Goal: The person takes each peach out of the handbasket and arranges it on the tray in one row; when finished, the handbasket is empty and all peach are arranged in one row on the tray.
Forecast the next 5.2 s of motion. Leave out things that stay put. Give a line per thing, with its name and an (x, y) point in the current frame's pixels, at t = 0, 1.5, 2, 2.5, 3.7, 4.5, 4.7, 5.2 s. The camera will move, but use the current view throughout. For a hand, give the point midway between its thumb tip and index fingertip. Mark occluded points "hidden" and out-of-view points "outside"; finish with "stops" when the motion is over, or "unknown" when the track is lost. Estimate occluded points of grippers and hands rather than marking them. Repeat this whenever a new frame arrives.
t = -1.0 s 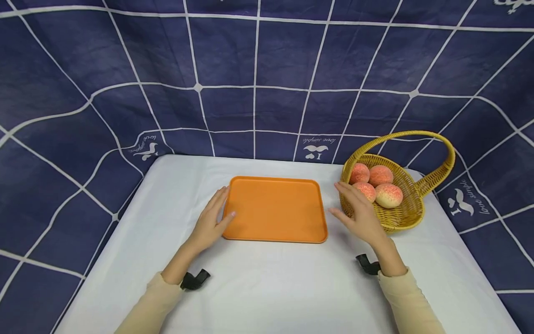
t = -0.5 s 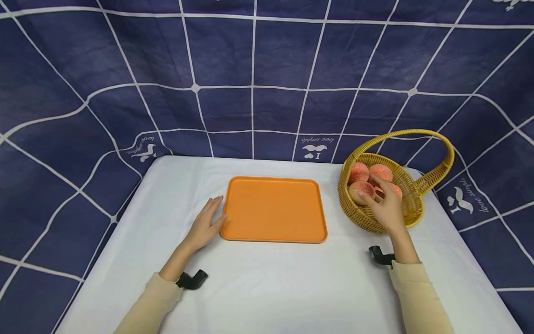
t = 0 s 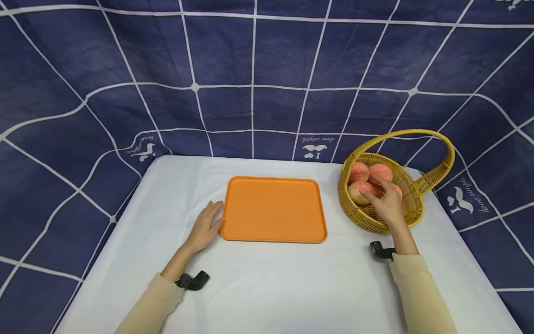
pink and yellow peach: (360, 193) (361, 193) (364, 189) (370, 191) (283, 186) (241, 192) (237, 192) (236, 194)
right hand: (369, 182) (366, 192) (371, 187) (376, 190) (283, 185) (238, 190) (233, 191) (231, 192)

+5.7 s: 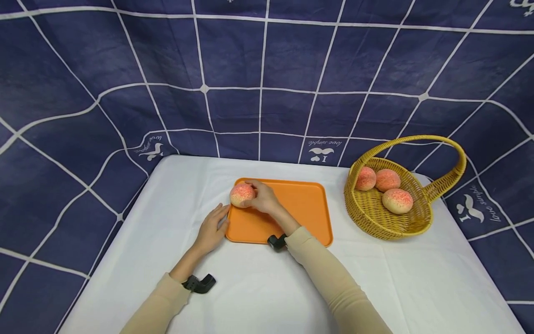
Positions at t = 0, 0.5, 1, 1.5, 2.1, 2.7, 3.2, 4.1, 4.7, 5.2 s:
right hand: (238, 193) (245, 190) (302, 194) (385, 189) (412, 187) (405, 193) (402, 196) (400, 196) stops

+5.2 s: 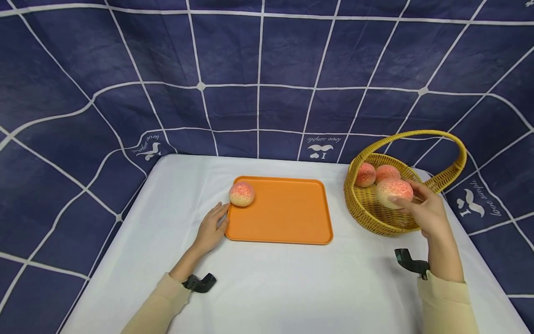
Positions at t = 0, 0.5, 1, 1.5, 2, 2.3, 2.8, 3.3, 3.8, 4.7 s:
pink and yellow peach: (395, 193) (356, 188) (308, 186) (279, 191) (270, 193) stops
right hand: (400, 189) (360, 185) (309, 182) (277, 187) (268, 190) (265, 191) (264, 192) (264, 193) (265, 192) (341, 189)

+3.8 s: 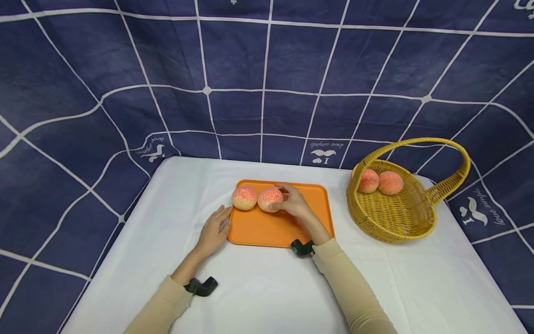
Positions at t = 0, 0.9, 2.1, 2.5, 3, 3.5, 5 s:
right hand: (268, 196) (344, 194) (376, 166) (372, 172) (369, 176) (368, 175) (372, 187)

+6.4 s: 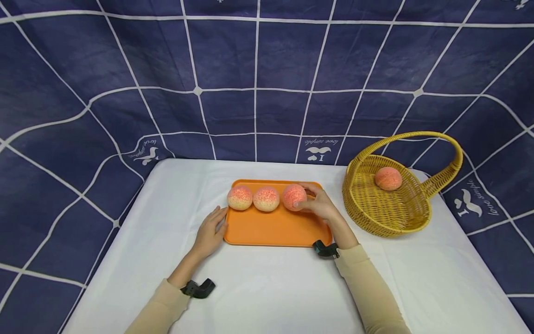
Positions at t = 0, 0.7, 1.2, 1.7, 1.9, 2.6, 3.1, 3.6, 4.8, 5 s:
right hand: (294, 196) (290, 196) (291, 196) (291, 197) (295, 197) (364, 172) (402, 156) (399, 160) (388, 175) (388, 173)

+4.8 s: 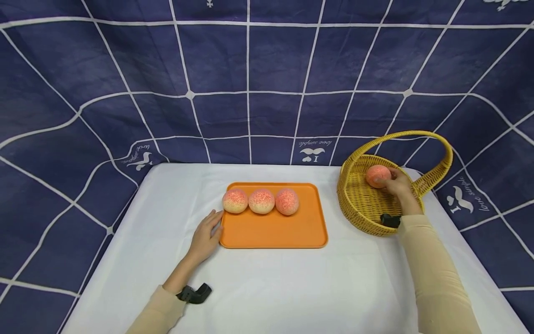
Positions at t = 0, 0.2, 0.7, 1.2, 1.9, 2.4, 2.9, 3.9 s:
pink peach: (379, 176) (378, 175) (386, 166) (392, 168) (345, 184) (318, 193) (314, 198) (310, 200)
right hand: (381, 174) (382, 172) (391, 164) (397, 166) (350, 183) (321, 193) (316, 197) (312, 199)

